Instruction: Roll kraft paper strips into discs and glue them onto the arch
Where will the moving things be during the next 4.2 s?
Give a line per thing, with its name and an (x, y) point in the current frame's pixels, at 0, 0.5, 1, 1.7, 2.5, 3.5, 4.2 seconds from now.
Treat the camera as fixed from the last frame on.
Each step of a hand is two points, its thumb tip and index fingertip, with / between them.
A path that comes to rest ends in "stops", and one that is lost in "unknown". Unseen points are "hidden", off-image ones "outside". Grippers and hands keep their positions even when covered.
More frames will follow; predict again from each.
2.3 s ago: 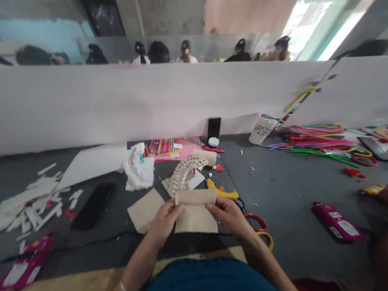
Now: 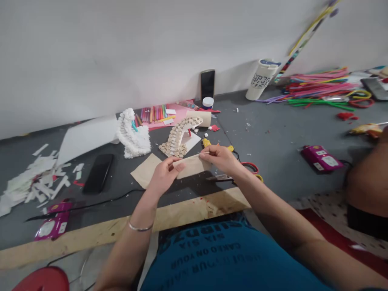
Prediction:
kraft paper sheet: (193, 166) (193, 170) (194, 171) (190, 169) (191, 161) (187, 160) (183, 164)
red and yellow scissors: (240, 175) (240, 175) (240, 175) (240, 175) (240, 175) (236, 178) (233, 217)
left hand: (187, 163)/(184, 163) (192, 165)/(189, 166) (194, 164)/(189, 167) (193, 169)/(187, 172) (183, 157)/(185, 154) (184, 159)/(188, 157) (180, 163)/(181, 159)
right hand: (200, 155)/(201, 158) (192, 162)/(192, 160) (192, 163)/(194, 162) (193, 162)/(193, 160) (196, 161)/(195, 158) (248, 187)/(233, 177) (229, 205)/(220, 224)

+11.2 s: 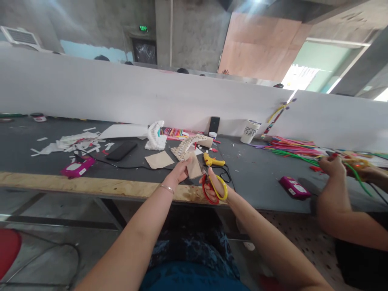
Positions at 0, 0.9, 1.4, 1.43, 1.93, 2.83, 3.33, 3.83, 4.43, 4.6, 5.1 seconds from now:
red and yellow scissors: hidden (209, 181) (208, 182) (208, 182) (210, 180) (209, 179) (209, 178) (214, 176) (241, 167) (243, 172) (243, 172)
left hand: (195, 158)/(196, 159) (196, 160)/(196, 161) (196, 160)/(196, 160) (196, 160)/(196, 160) (196, 160)/(196, 161) (197, 159)/(197, 159) (197, 159)/(197, 158) (199, 160)/(199, 161) (188, 154)/(195, 154) (187, 153)/(195, 154) (186, 151)/(194, 152)

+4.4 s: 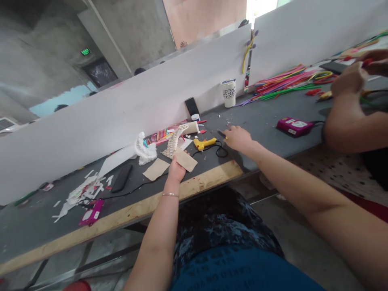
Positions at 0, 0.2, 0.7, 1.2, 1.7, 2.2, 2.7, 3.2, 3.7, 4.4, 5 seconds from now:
kraft paper sheet: (186, 161) (184, 160) (181, 158) (178, 155) (176, 153) stops
narrow kraft paper strip: hidden hidden (190, 151) (194, 150) (185, 166) (191, 173) stops
right hand: (220, 142)/(220, 138) (198, 155)/(201, 154) (194, 157)/(195, 158) (198, 152)/(197, 153) (192, 168)/(192, 169) (199, 170)/(197, 172) (200, 170)/(201, 170) (199, 167)/(203, 169) (199, 168)/(204, 170) (198, 168)/(198, 168) (193, 172)/(194, 171)

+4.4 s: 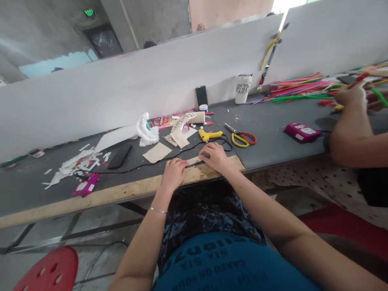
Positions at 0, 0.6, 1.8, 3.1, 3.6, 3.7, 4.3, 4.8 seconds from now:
left hand: (185, 168)/(190, 165) (191, 164)/(189, 165) (182, 162)/(181, 166) (189, 169)/(192, 163) (190, 161)/(189, 163) (190, 161)/(189, 164) (190, 160)/(186, 164) (190, 160)/(185, 164)

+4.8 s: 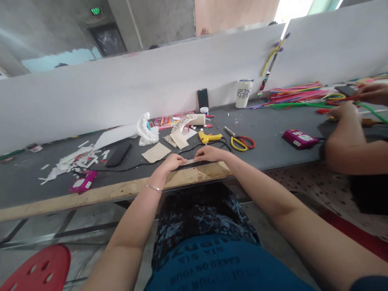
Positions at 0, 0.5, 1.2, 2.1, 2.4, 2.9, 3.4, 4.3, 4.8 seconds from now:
left hand: (189, 161)/(184, 165) (187, 163)/(186, 163) (183, 163)/(186, 165) (183, 168)/(182, 170) (184, 163)/(185, 165) (185, 164)/(186, 164) (185, 165)/(189, 164) (184, 161)/(184, 161) (185, 157)/(186, 158)
right hand: (195, 160)/(196, 161) (196, 160)/(197, 160) (199, 158)/(198, 161) (199, 160)/(202, 162) (198, 159)/(200, 159) (199, 159)/(201, 160) (199, 160)/(199, 162) (199, 158)/(197, 159) (197, 154)/(191, 154)

